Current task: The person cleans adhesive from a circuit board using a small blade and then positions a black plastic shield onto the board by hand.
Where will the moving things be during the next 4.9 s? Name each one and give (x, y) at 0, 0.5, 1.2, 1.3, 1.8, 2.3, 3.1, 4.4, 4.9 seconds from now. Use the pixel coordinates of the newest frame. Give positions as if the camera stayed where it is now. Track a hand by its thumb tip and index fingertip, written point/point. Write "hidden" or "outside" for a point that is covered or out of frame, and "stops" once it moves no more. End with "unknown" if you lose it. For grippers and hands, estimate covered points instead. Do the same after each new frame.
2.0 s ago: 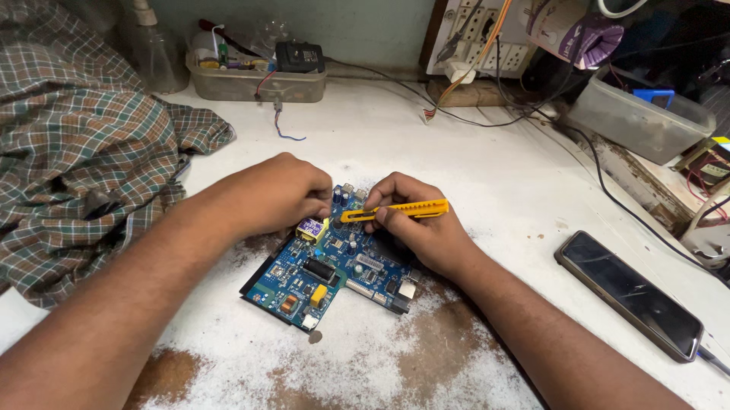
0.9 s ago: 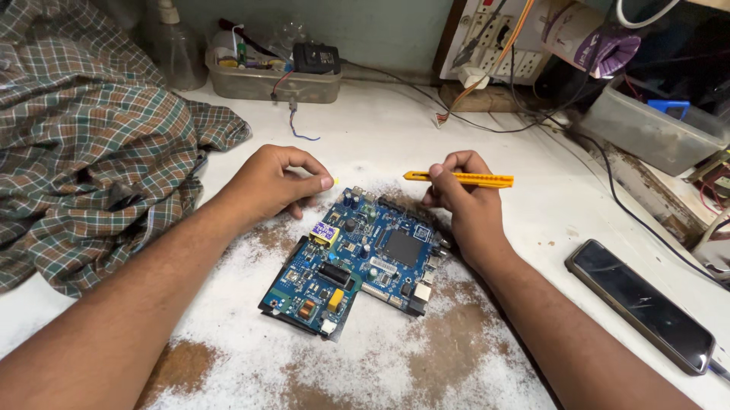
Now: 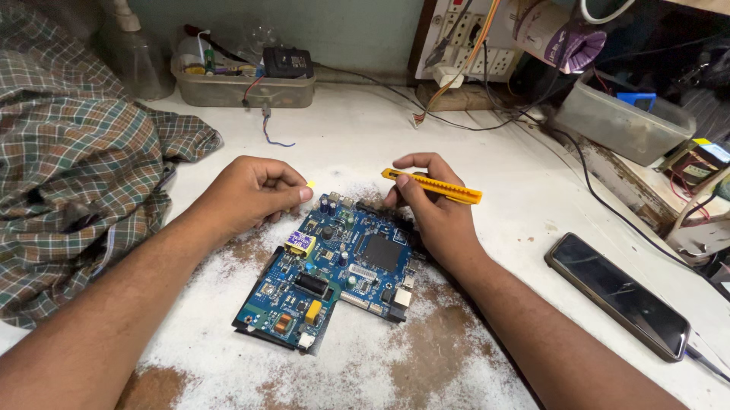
yellow utility knife: (432, 186) (393, 181) (398, 187) (398, 188) (396, 191) (394, 191) (412, 204) (436, 165) (406, 138)
blue circuit board: (335, 265) (335, 265) (335, 265) (335, 265) (335, 265) (335, 265) (335, 265) (349, 238) (348, 243)
strip of yellow tape: (310, 184) (306, 183) (305, 184) (305, 184) (306, 184) (305, 187) (292, 162) stops
left hand: (306, 196)/(305, 196) (307, 198)/(306, 198) (309, 196)/(305, 198) (309, 196)/(305, 198) (309, 196)/(304, 197) (312, 201)/(305, 199) (297, 172)/(304, 166) (282, 165)/(280, 152) (283, 169)/(285, 154)
right hand: (401, 177)/(396, 169) (366, 208)/(359, 203) (371, 202)/(360, 201) (370, 202)/(359, 200) (370, 208)/(358, 203) (366, 209)/(355, 205) (379, 196)/(379, 185) (405, 162)/(396, 153) (417, 160)/(407, 162)

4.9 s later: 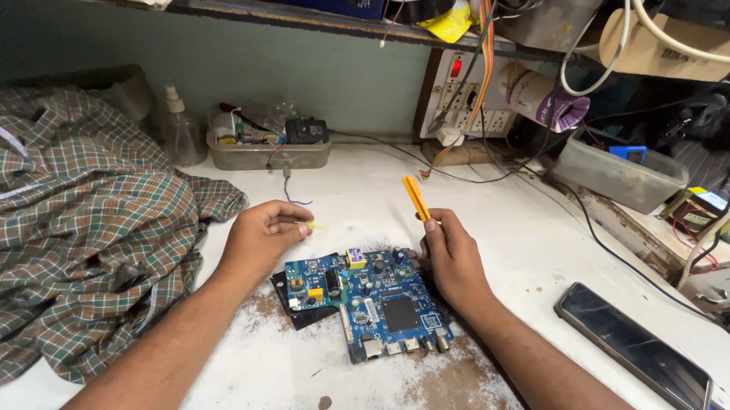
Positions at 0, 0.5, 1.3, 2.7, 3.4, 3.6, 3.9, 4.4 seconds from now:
yellow utility knife: (417, 202) (390, 222) (388, 230) stops
strip of yellow tape: (315, 225) (370, 240) stops
left hand: (308, 231)/(310, 217) (302, 236)/(316, 228) (316, 244)/(324, 239) stops
right hand: (429, 221)/(420, 222) (407, 237)/(404, 232) (402, 244)/(396, 231) stops

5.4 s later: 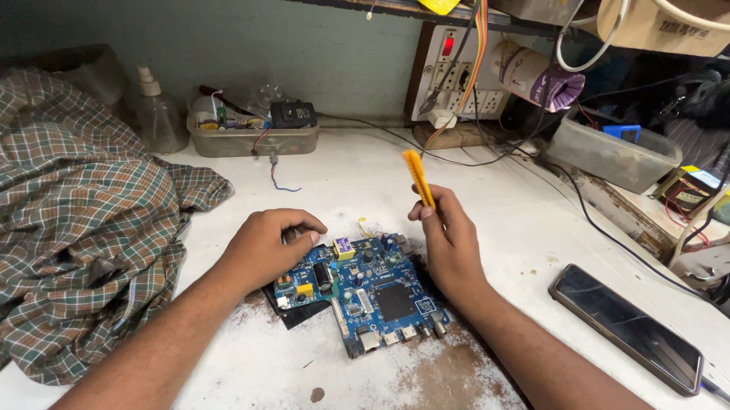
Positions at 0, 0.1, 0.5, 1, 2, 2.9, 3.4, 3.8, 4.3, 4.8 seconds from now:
yellow utility knife: (420, 182) (435, 173) (425, 205) (409, 219) (425, 216) (416, 209) (390, 284) (381, 292) stops
blue circuit board: (362, 288) (362, 288) (362, 288) (362, 288) (359, 289) (300, 314) (306, 313) stops
black plastic shield: (298, 313) (298, 313) (298, 313) (298, 313) (298, 313) (263, 252) stops
left hand: (316, 240)/(323, 229) (317, 242)/(323, 232) (314, 241)/(321, 233) (314, 241)/(321, 234) (349, 258)/(334, 237) (348, 265)/(358, 259) (347, 257)/(353, 254) (347, 258)/(353, 256) (347, 259)/(353, 256) (336, 261)/(357, 266)
right hand: (423, 205)/(416, 190) (429, 201)/(423, 187) (406, 212)/(405, 212) (388, 230)/(390, 230) (408, 214)/(392, 203) (420, 211)/(413, 186) (386, 297)/(366, 286) (379, 309)/(354, 295) stops

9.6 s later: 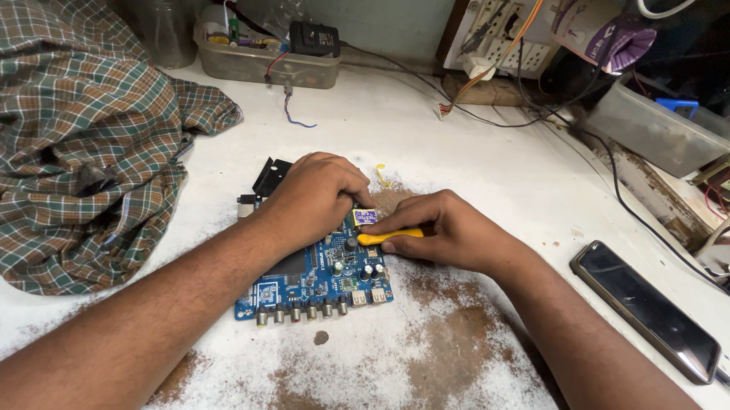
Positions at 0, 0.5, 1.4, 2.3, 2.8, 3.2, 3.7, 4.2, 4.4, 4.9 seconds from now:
yellow utility knife: (396, 235) (388, 234) (384, 236) (388, 237) (387, 248) (387, 233) stops
black plastic shield: (269, 178) (269, 178) (270, 178) (272, 177) (269, 178) (265, 179) (261, 182) (243, 185) (243, 187) (244, 193)
left hand: (345, 196)/(366, 205) (343, 196)/(366, 205) (345, 196)/(367, 204) (347, 195)/(368, 205) (345, 196)/(365, 204) (348, 194)/(359, 202) (339, 197)/(357, 203) (343, 243)/(354, 213) (353, 263)/(363, 205) (348, 263)/(365, 204)
right hand: (388, 252)/(368, 232) (395, 240)/(372, 230) (390, 239)/(363, 226) (390, 239)/(368, 232) (397, 250)/(368, 247) (397, 233)/(375, 225) (393, 234)/(374, 229) (393, 236)/(373, 229) (396, 237)/(376, 232) (391, 236)/(369, 229)

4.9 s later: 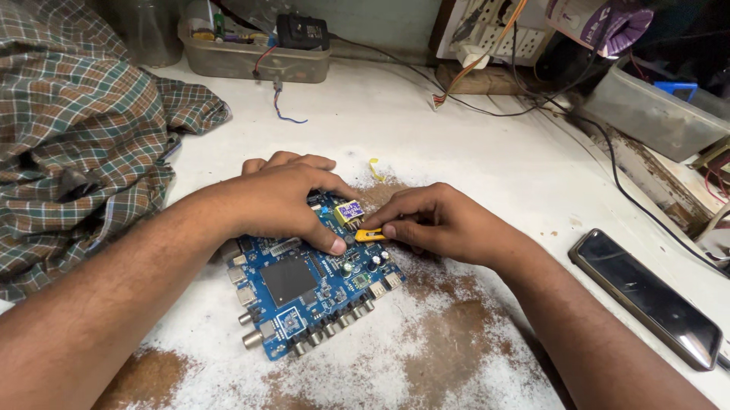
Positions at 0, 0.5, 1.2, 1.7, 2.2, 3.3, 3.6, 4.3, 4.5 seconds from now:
yellow utility knife: (381, 235) (393, 222) (388, 216) (385, 212) (399, 213) (400, 213) (390, 218) (400, 219) (397, 220)
blue circuit board: (303, 249) (315, 242) (331, 248) (358, 261) (366, 264) (377, 268) (378, 268) stops
black plastic shield: (234, 194) (235, 200) (262, 284) (290, 298) (298, 308) (365, 340) (368, 347) (371, 349) (384, 349)
left hand: (342, 261)/(357, 200) (357, 247)/(347, 194) (357, 227)/(332, 200) (357, 232)/(325, 210) (364, 238)/(330, 212) (370, 242)/(341, 236) (367, 246)/(344, 228) (368, 248)/(341, 234) (374, 249)/(351, 233)
right hand: (384, 231)/(362, 225) (403, 220)/(381, 215) (409, 215)/(379, 211) (419, 221)/(385, 206) (390, 226)/(395, 212) (397, 233)/(390, 208) (394, 230)/(391, 213) (393, 235)/(394, 215) (392, 234)/(396, 219)

